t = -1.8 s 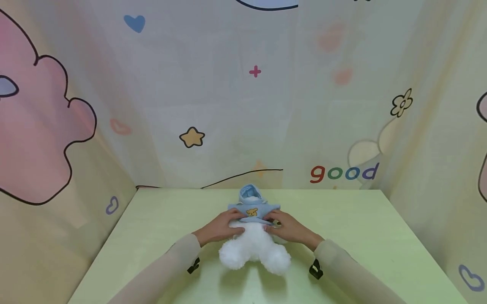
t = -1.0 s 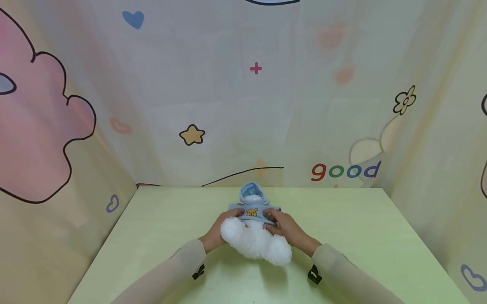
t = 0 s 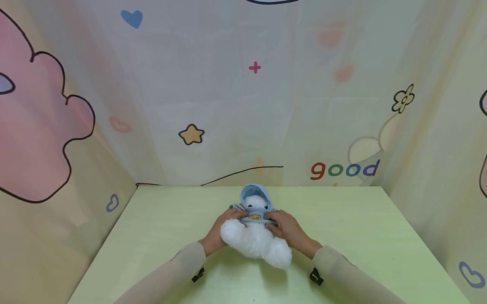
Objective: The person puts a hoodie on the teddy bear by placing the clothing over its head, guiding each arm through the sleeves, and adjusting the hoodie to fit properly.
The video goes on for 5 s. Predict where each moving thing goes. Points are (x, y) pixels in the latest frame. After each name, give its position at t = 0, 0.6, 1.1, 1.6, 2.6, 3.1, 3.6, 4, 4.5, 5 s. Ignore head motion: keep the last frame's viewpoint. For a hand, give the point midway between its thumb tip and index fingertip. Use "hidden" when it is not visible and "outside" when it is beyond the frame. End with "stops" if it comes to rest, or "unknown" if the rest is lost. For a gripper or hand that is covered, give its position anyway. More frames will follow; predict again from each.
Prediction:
white teddy bear: (256, 234) (256, 236) (257, 235) (255, 232) (254, 230) (254, 229) (257, 228) (251, 226) (252, 223) (257, 225)
small light blue hoodie: (256, 215) (255, 216) (257, 221) (255, 217) (253, 212) (253, 208) (253, 205) (251, 193) (255, 190) (258, 196)
left hand: (249, 218) (251, 220) (253, 222) (247, 217) (245, 210) (234, 217) (246, 221) (239, 205) (246, 199) (245, 205)
right hand: (266, 218) (264, 221) (264, 222) (264, 219) (266, 212) (270, 212) (266, 220) (265, 216) (264, 201) (278, 213)

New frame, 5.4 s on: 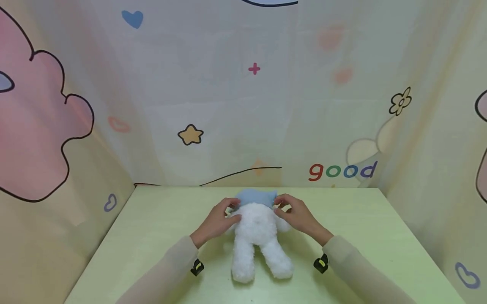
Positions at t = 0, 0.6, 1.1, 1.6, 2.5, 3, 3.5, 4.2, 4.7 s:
small light blue hoodie: (256, 198) (252, 200) (254, 201) (256, 204) (256, 206) stops
left hand: (245, 205) (248, 216) (251, 218) (248, 218) (250, 218) (250, 216) (250, 221) stops
right hand: (274, 205) (262, 212) (264, 210) (263, 219) (265, 215) (264, 217) (268, 220) (264, 221) (268, 223)

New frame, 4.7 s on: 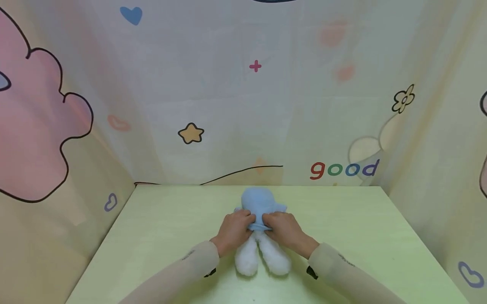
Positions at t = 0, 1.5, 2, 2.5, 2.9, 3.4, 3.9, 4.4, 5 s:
left hand: (253, 221) (253, 234) (248, 222) (245, 219) (248, 224) (248, 223) (250, 225) (253, 193) (255, 197)
right hand: (269, 222) (272, 236) (273, 221) (274, 221) (277, 222) (274, 226) (273, 226) (264, 194) (262, 198)

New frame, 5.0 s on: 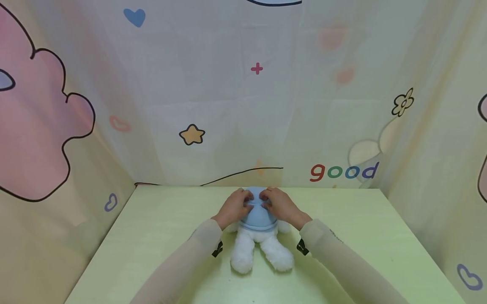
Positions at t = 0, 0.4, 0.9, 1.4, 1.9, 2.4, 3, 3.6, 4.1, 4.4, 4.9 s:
left hand: (255, 199) (256, 200) (255, 201) (255, 200) (253, 205) (252, 203) (253, 204) (254, 211) (254, 207) (250, 218) (248, 218)
right hand: (262, 199) (263, 200) (265, 201) (263, 200) (265, 203) (265, 199) (268, 202) (265, 208) (266, 206) (271, 220) (269, 222)

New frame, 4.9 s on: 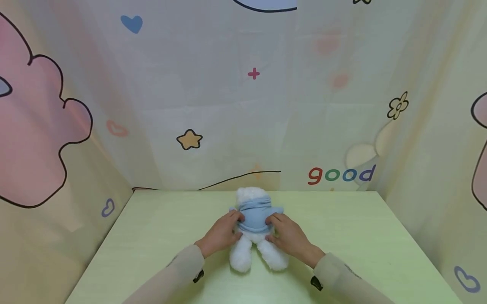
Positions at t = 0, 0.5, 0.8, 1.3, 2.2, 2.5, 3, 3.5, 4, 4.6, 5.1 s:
white teddy bear: (255, 235) (256, 236) (254, 237) (254, 233) (254, 234) (254, 232) (256, 232) (259, 229) (260, 221) (260, 226) (254, 226)
small light blue hoodie: (256, 215) (256, 218) (255, 218) (254, 213) (254, 217) (254, 214) (256, 214) (258, 211) (253, 198) (244, 213) (256, 208)
left hand: (246, 222) (246, 225) (244, 226) (244, 216) (249, 207) (246, 206) (244, 209) (247, 211) (255, 197) (250, 205) (242, 208)
right hand: (267, 226) (269, 230) (269, 230) (265, 210) (263, 208) (270, 203) (280, 213) (280, 209) (269, 192) (258, 199) (273, 219)

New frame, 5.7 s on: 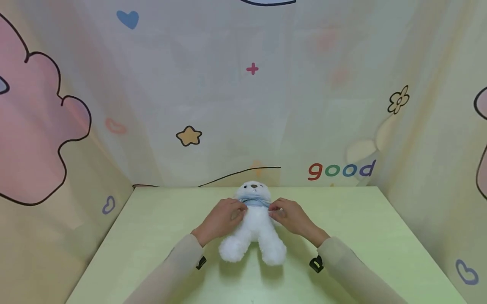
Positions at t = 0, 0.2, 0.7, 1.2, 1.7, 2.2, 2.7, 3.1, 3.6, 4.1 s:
small light blue hoodie: (256, 202) (252, 201) (247, 202) (252, 205) (252, 207) (254, 217) (253, 209) (253, 211) (256, 214) (261, 211)
left hand: (245, 208) (247, 208) (242, 209) (247, 210) (247, 214) (245, 217) (246, 214) (246, 217) (248, 218) (263, 217)
right hand: (270, 209) (266, 209) (259, 207) (262, 211) (262, 214) (265, 219) (263, 211) (263, 217) (268, 216) (276, 213)

